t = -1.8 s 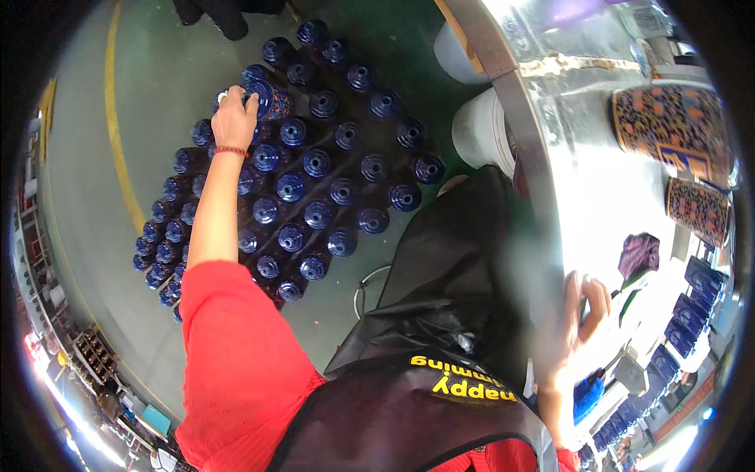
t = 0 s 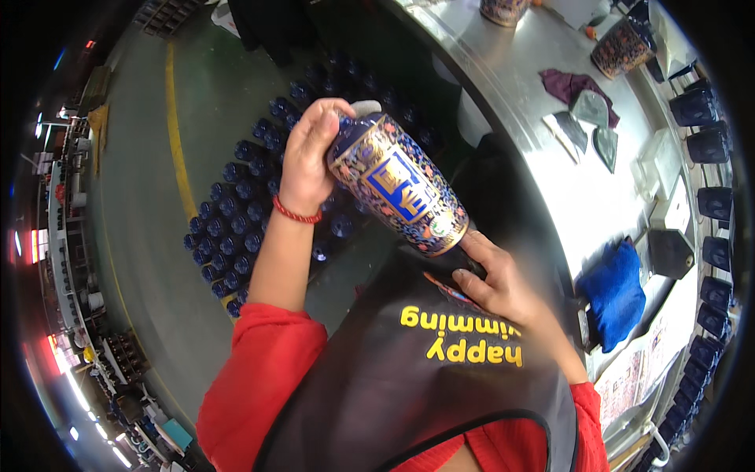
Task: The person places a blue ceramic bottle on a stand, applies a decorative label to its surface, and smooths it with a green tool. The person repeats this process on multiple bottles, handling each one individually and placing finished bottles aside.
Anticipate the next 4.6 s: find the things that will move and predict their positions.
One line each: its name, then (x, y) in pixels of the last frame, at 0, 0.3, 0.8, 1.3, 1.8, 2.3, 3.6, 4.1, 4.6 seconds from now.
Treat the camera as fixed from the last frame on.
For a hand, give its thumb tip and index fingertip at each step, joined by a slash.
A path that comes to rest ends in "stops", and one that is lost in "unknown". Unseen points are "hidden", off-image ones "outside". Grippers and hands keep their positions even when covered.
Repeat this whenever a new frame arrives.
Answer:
blue ceramic bottle with floral label: (399, 183) (419, 240) (427, 250) (422, 248) (411, 249) (404, 249) (381, 197) (376, 189) (362, 181)
dark green smoothing tool: (468, 262) (488, 236) (437, 221) (452, 298) (486, 268) (470, 257) (465, 258) (461, 246) (452, 233)
left hand: (328, 113)/(352, 112) (424, 164)/(425, 175) (443, 175)/(442, 187) (433, 175)/(435, 189) (410, 177)/(418, 189) (394, 181)/(398, 188) (318, 157)/(328, 150) (307, 148)/(316, 146) (291, 145)/(302, 142)
right hand: (463, 277)/(450, 240) (486, 239)/(487, 225) (444, 237)/(448, 235) (455, 297)/(448, 284) (483, 276)/(483, 270) (484, 281)/(467, 264) (457, 255)/(436, 225) (457, 236)/(430, 207) (442, 222)/(417, 199)

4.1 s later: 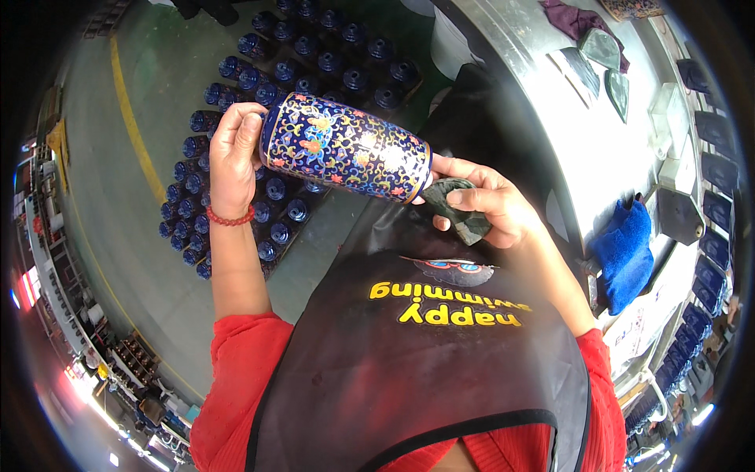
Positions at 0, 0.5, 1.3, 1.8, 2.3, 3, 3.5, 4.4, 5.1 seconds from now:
blue ceramic bottle with floral label: (344, 147) (327, 141) (341, 152) (344, 149) (341, 146) (231, 42) (259, 47) (274, 59) hidden
blue ceramic bottle with floral label: hidden hidden hidden hidden hidden hidden hidden (257, 84) (213, 59)
dark green smoothing tool: (457, 208) (445, 194) (451, 191) (450, 191) (443, 192) hidden hidden hidden hidden
left hand: (252, 113)/(265, 107) (234, 114)/(247, 106) (234, 161)/(239, 137) (240, 145)/(251, 130) (249, 123)/(260, 124) (220, 35)/(210, 38) (254, 39)/(245, 41) (257, 81)/(245, 84) (191, 77)/(183, 77)
right hand: (452, 198)/(415, 162) (433, 183)/(397, 154) (430, 158)/(436, 162) (433, 142)/(425, 151) (423, 142)/(415, 155) (491, 21)/outside (519, 54)/(493, 4) (526, 49)/(520, 16) (468, 58)/(444, 10)

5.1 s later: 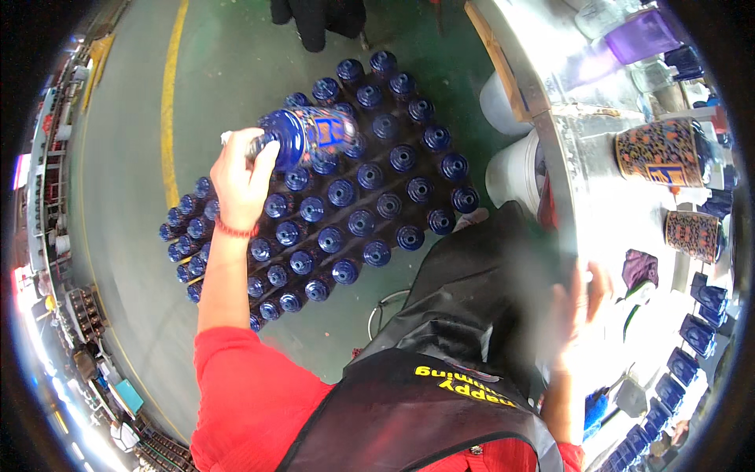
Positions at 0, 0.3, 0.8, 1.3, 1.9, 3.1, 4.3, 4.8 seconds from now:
blue ceramic bottle with floral label: (307, 135) (385, 251) (423, 325) (439, 347) (453, 352) (425, 317) (308, 131) (311, 132)
dark green smoothing tool: hidden hidden (480, 372) (483, 393) (489, 393) (478, 363) hidden hidden
left hand: (272, 145)/(262, 136) (274, 240)/(278, 220) (327, 308)/(334, 275) (341, 321)/(366, 287) (377, 358)/(395, 311) (346, 338)/(346, 296) (303, 122)/(293, 119) (298, 111)/(285, 104)
right hand: (550, 291)/(564, 256) (447, 305)/(442, 271) (465, 371)/(460, 353) (467, 393)/(468, 373) (478, 389)/(478, 373) (469, 361)/(466, 340) (587, 258)/(605, 215) (594, 265)/(616, 234)

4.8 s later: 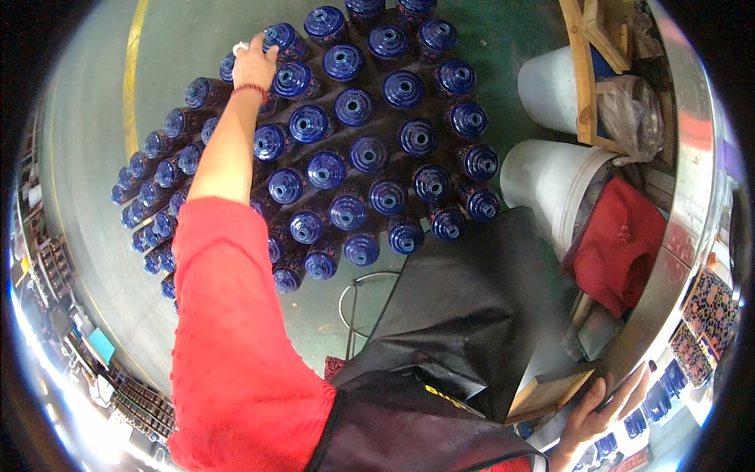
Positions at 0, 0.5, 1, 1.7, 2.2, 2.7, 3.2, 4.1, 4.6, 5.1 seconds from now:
blue ceramic bottle with floral label: (283, 42) (281, 44) (245, 6) outside outside outside outside (264, 28) (268, 47) hidden
left hand: (280, 47)/(264, 36) (274, 32)/(260, 31) (189, 5)/outside outside outside outside outside (247, 6)/(232, 7) (258, 37)/(247, 43) (278, 16)/(261, 11)
right hand: (608, 381)/(642, 362) (598, 388)/(634, 368) (591, 366)/(634, 354) (468, 465)/(476, 461) (465, 471)/(464, 458) (473, 471)/(473, 454) (482, 446)/(505, 433) (587, 381)/(628, 365) (559, 399)/(597, 385) (563, 373)/(611, 355)

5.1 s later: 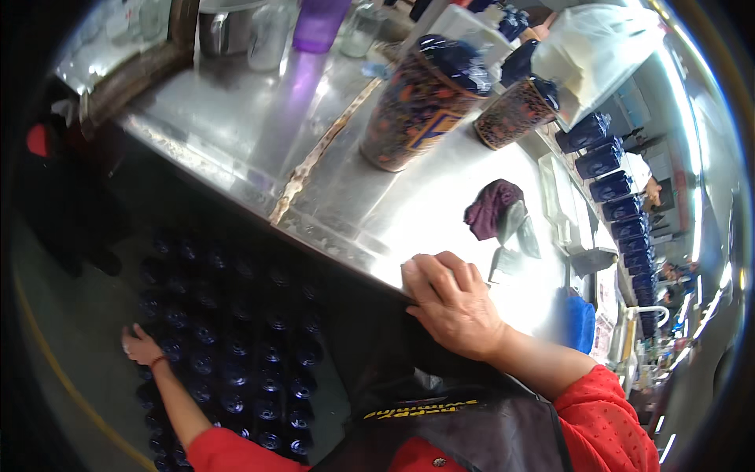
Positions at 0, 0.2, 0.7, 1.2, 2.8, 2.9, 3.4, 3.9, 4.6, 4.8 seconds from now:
plain blue ceramic bottle: hidden hidden hidden hidden (632, 319) (626, 322) (596, 304) (607, 299) (578, 290) (578, 292)
left hand: (134, 324)/(124, 328) (160, 319)/(152, 312) (473, 338)/(482, 327) (503, 263)/(512, 236) (652, 313)/(638, 274) (651, 313)/(633, 281) (613, 274)/(606, 281) (620, 255)/(612, 265) (588, 275)/(577, 271) (588, 280)/(576, 273)
right hand: (418, 313)/(406, 267) (405, 309)/(395, 265) (549, 379)/(551, 372) (637, 320)/(640, 308) (667, 278)/(652, 263) (659, 280)/(641, 264) (614, 297)/(606, 283) (595, 343)/(613, 306) (605, 315)/(612, 301) (603, 294)/(599, 283)

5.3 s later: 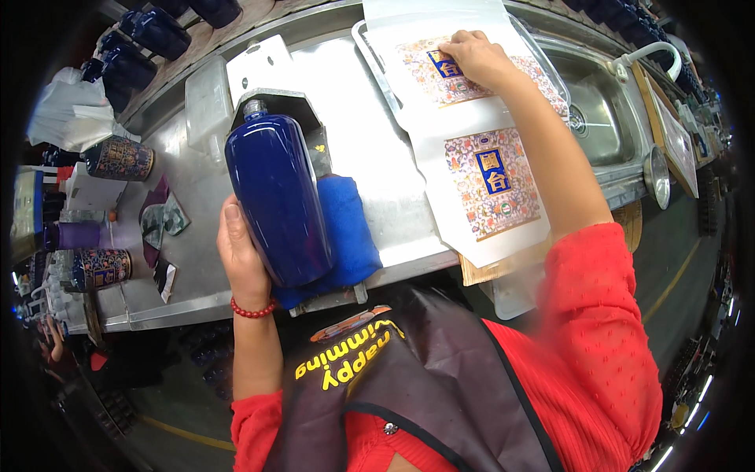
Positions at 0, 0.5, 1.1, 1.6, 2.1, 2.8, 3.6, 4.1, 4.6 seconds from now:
plain blue ceramic bottle: (278, 198) (271, 201) (268, 206) (272, 215) (273, 215) (271, 215) (271, 207) (274, 195) (278, 196)
floral decorative label: (445, 68) (451, 54) (435, 40) (430, 34) (428, 32) outside (583, 103) (600, 93) (573, 78)
left hand: (226, 206)/(255, 186) (220, 207)/(253, 194) (221, 213)/(253, 200) (225, 217)/(255, 203) (225, 217)/(255, 198) (223, 218)/(254, 201) (248, 264)/(221, 205) (300, 268)/(237, 206) (311, 258)/(250, 214)
right hand: (461, 59)/(440, 46) (472, 42)/(456, 32) (451, 29)/(440, 12) (429, 17)/outside (432, 12)/outside outside (584, 114)/(596, 119) (610, 72)/(615, 74) (571, 21)/(575, 21)

